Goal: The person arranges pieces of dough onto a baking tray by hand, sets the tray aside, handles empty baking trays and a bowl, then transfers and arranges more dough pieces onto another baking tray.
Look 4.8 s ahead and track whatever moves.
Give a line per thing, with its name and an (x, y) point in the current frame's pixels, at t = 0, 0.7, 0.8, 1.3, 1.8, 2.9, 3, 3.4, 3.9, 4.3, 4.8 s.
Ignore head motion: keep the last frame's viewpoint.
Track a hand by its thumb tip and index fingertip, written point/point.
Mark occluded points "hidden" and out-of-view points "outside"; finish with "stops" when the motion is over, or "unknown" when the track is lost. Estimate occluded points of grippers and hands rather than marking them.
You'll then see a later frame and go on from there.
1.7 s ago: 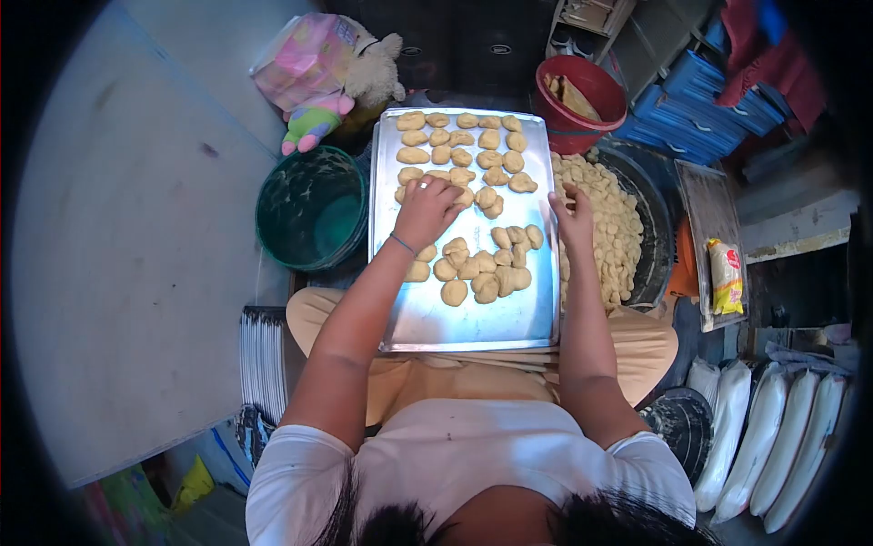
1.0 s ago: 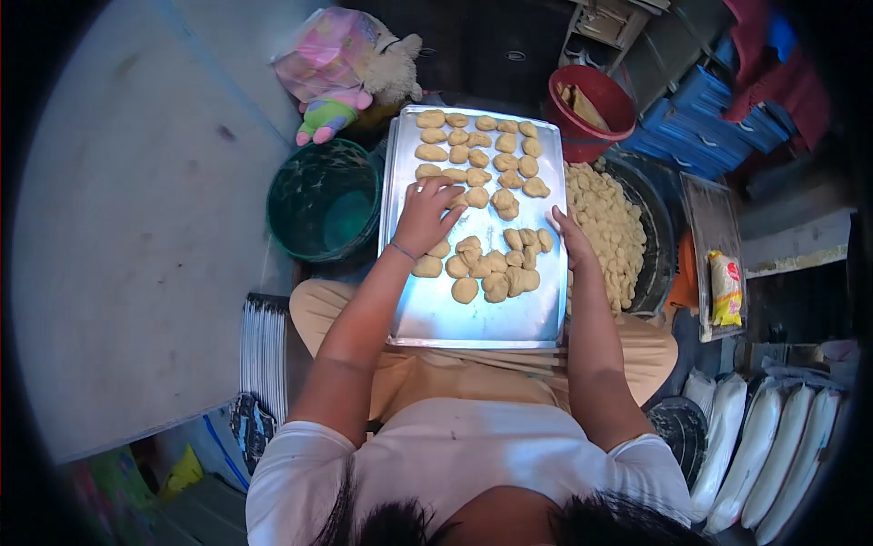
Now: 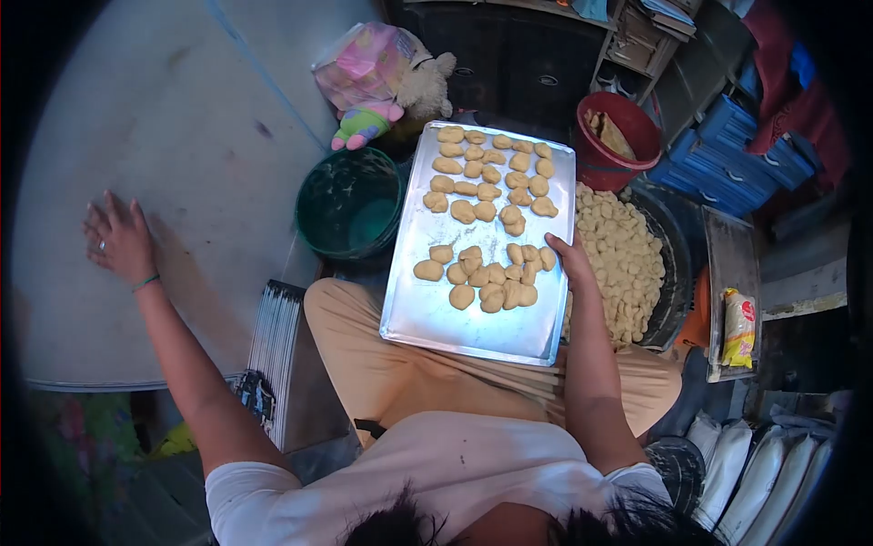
round dough piece: (510, 214) (510, 214) (510, 214) (510, 214) (510, 214) (503, 214) (491, 221) (498, 222) stops
left hand: (130, 206)/(107, 192) (141, 224)/(117, 205) (142, 221)/(118, 202) (353, 207)/(340, 182) (409, 226)/(396, 220) (392, 228)/(387, 199) (426, 220)/(431, 196) (471, 222)/(479, 209) (472, 243)/(469, 225) (470, 233)/(468, 219) (498, 228)/(497, 212)
right hand: (546, 236)/(559, 218) (546, 236)/(556, 219) (545, 237)/(557, 218) (545, 236)/(560, 218) (580, 227)/(554, 223) (505, 231)/(513, 214) (501, 235)/(504, 213) (526, 228)/(524, 216) (527, 253)/(526, 236) (528, 228)/(538, 222) (538, 230)/(543, 219)

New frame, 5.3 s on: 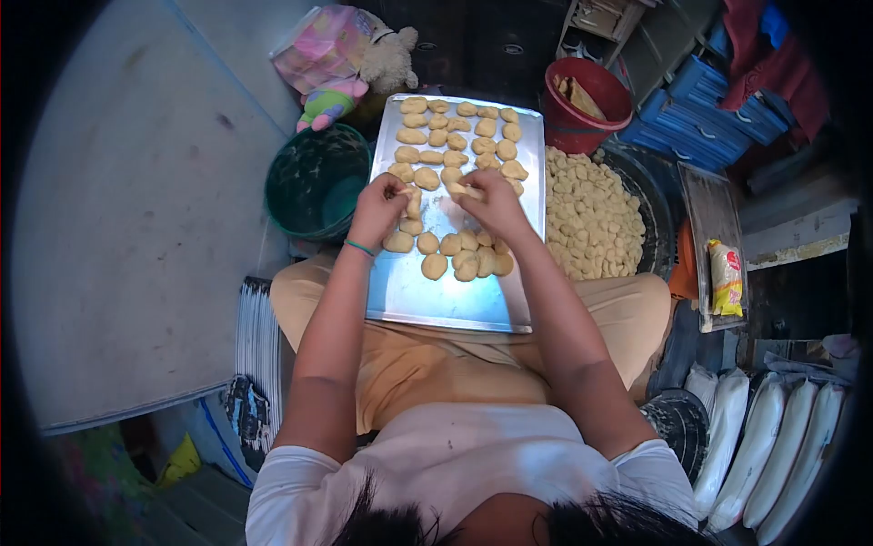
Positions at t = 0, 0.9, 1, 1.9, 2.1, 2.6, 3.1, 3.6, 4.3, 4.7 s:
oval dough piece: (398, 242) (398, 242) (398, 242) (398, 242) (398, 242) (398, 242) (398, 242) (398, 242) (398, 244) (397, 213)
left hand: (408, 197)/(406, 192) (399, 203)/(402, 183) (406, 211)/(415, 191) (436, 205)/(440, 191) (419, 204)/(423, 191) (424, 208)/(426, 189) (473, 210)/(470, 199) (502, 205)/(511, 205) (396, 249)/(397, 229) (392, 206)/(392, 195)
right hand: (461, 198)/(463, 183) (426, 214)/(429, 197) (432, 217)/(435, 198) (502, 219)/(504, 207) (514, 224)/(514, 210) (505, 213)/(505, 194) (507, 212)/(511, 197) (551, 197)/(546, 191) (425, 227)/(428, 217) (431, 254)/(436, 237)

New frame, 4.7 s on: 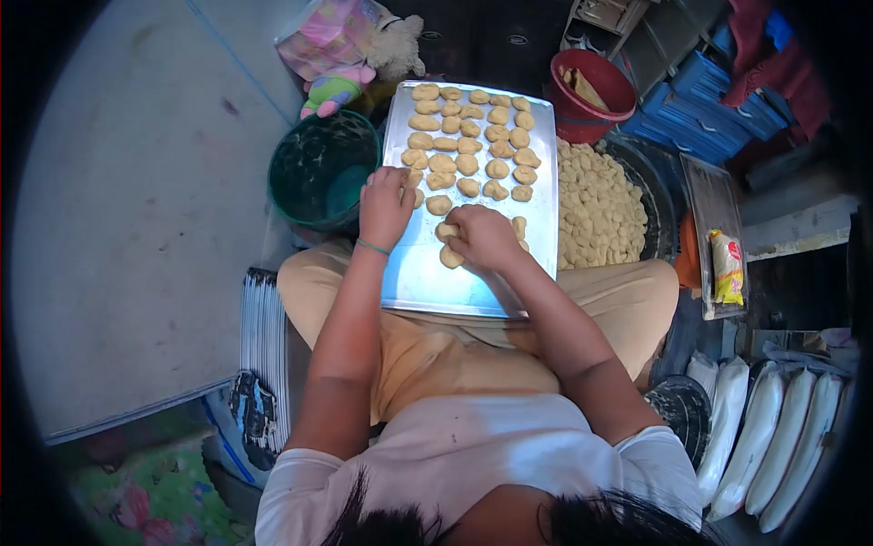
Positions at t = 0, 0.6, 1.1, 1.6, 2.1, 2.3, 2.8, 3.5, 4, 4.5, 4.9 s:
left hand: (408, 192)/(408, 181) (452, 215)/(457, 205) (483, 227)/(489, 212) (489, 218)/(492, 210) (452, 271)/(460, 251) (423, 262)/(426, 245) (413, 243)/(414, 228) (460, 247)/(468, 229) (468, 246)/(478, 237) (494, 249)/(498, 233) (435, 279)/(444, 256)
right hand: (448, 240)/(452, 223) (496, 223)/(503, 215) (509, 217)/(520, 212) (516, 212)/(523, 205) (515, 243)/(526, 220) (484, 276)/(490, 253) (458, 248)/(451, 224) (472, 248)/(481, 224) (496, 275)/(497, 254) (523, 241)/(532, 226) (534, 255)/(543, 229)

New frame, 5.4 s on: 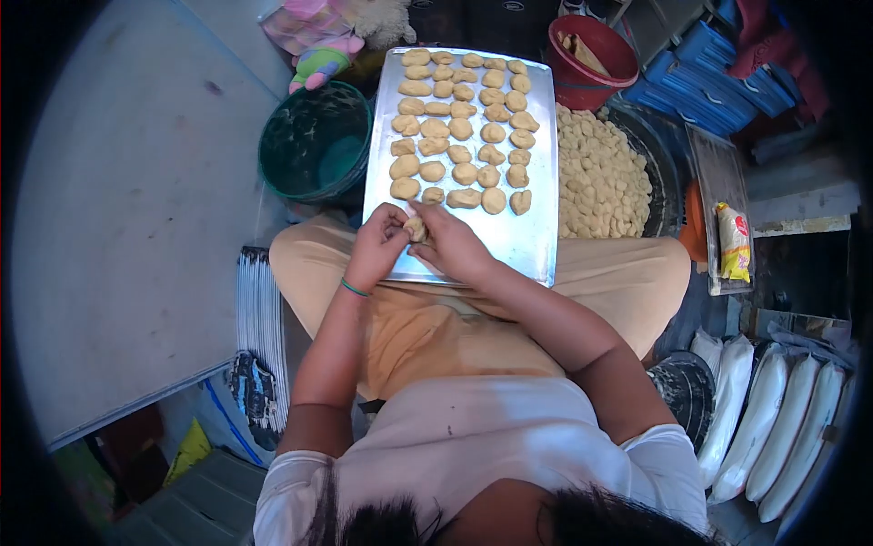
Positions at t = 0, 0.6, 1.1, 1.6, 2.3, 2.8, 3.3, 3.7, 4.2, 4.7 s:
handful of dough pieces: hidden hidden hidden (575, 208) (624, 182) (484, 253) (445, 274) (430, 268) (418, 265) (412, 263)
round dough piece: hidden hidden hidden hidden hidden (508, 246) (523, 221) (525, 229) hidden hidden
left hand: (408, 233)/(408, 215) (423, 236)/(429, 217) (438, 236)/(435, 219) (501, 260)/(510, 239) (507, 258)/(508, 232) (467, 223)/(482, 224) (439, 253)/(449, 245) (428, 253)/(435, 230) (412, 250)/(418, 230) (406, 248)/(411, 227)
right hand: (418, 242)/(414, 212) (447, 253)/(448, 237) (473, 243)/(470, 233) (555, 206)/(568, 193) (619, 196)/(622, 179) (518, 261)/(501, 237) (512, 225)/(520, 211) (517, 236)/(521, 223) (487, 228)/(482, 217) (474, 205)/(466, 200)

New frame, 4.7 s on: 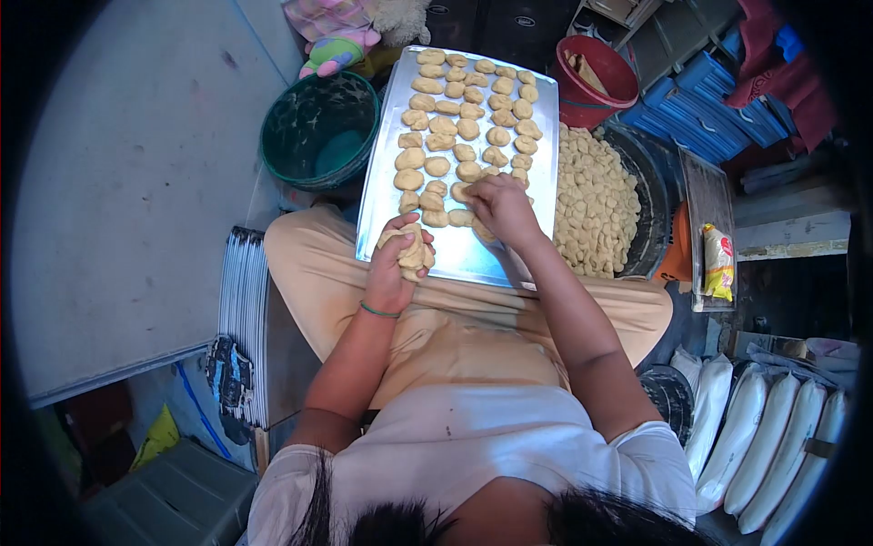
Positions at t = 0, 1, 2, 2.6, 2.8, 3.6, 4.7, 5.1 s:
handful of dough pieces: (412, 251) (369, 254) (391, 262) (437, 294) (429, 286) (478, 294) (477, 292) (468, 291)
left hand: (409, 235)/(415, 216) (364, 236)/(374, 217) (391, 237)/(400, 227) (447, 281)/(457, 270) (429, 274)/(443, 251) (488, 279)/(487, 256) (494, 275)/(498, 267) (484, 272)/(489, 265)
right hand: (477, 201)/(469, 196) (416, 206)/(414, 201) (430, 252)/(430, 245) (477, 248)/(478, 233) (468, 256)/(470, 242) (499, 283)/(499, 251) (525, 242)/(528, 222) (522, 205)/(527, 186)

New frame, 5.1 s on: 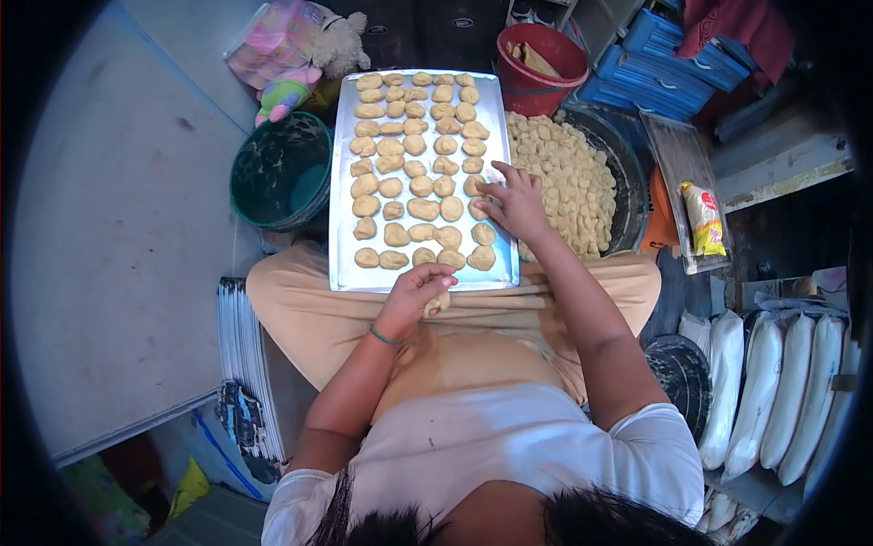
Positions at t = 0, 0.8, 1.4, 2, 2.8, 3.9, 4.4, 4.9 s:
empty metal baking tray: hidden hidden (254, 399) (271, 379) (262, 373) (425, 178) (423, 173) (403, 176)
left hand: (448, 280)/(453, 272) (430, 273)/(438, 265) (287, 270)/(266, 258) (273, 348)/(260, 349) (250, 358)/(240, 375) (329, 229)/(325, 223) (330, 235)/(326, 227) (323, 206)/(325, 214)
right hand: (478, 208)/(481, 188) (465, 113)/(470, 93) (589, 164)/(543, 160) (399, 259)/(367, 254) (329, 433)/(287, 367) (500, 156)/(508, 153) (490, 50)/(546, 6) (378, 157)/(393, 117)

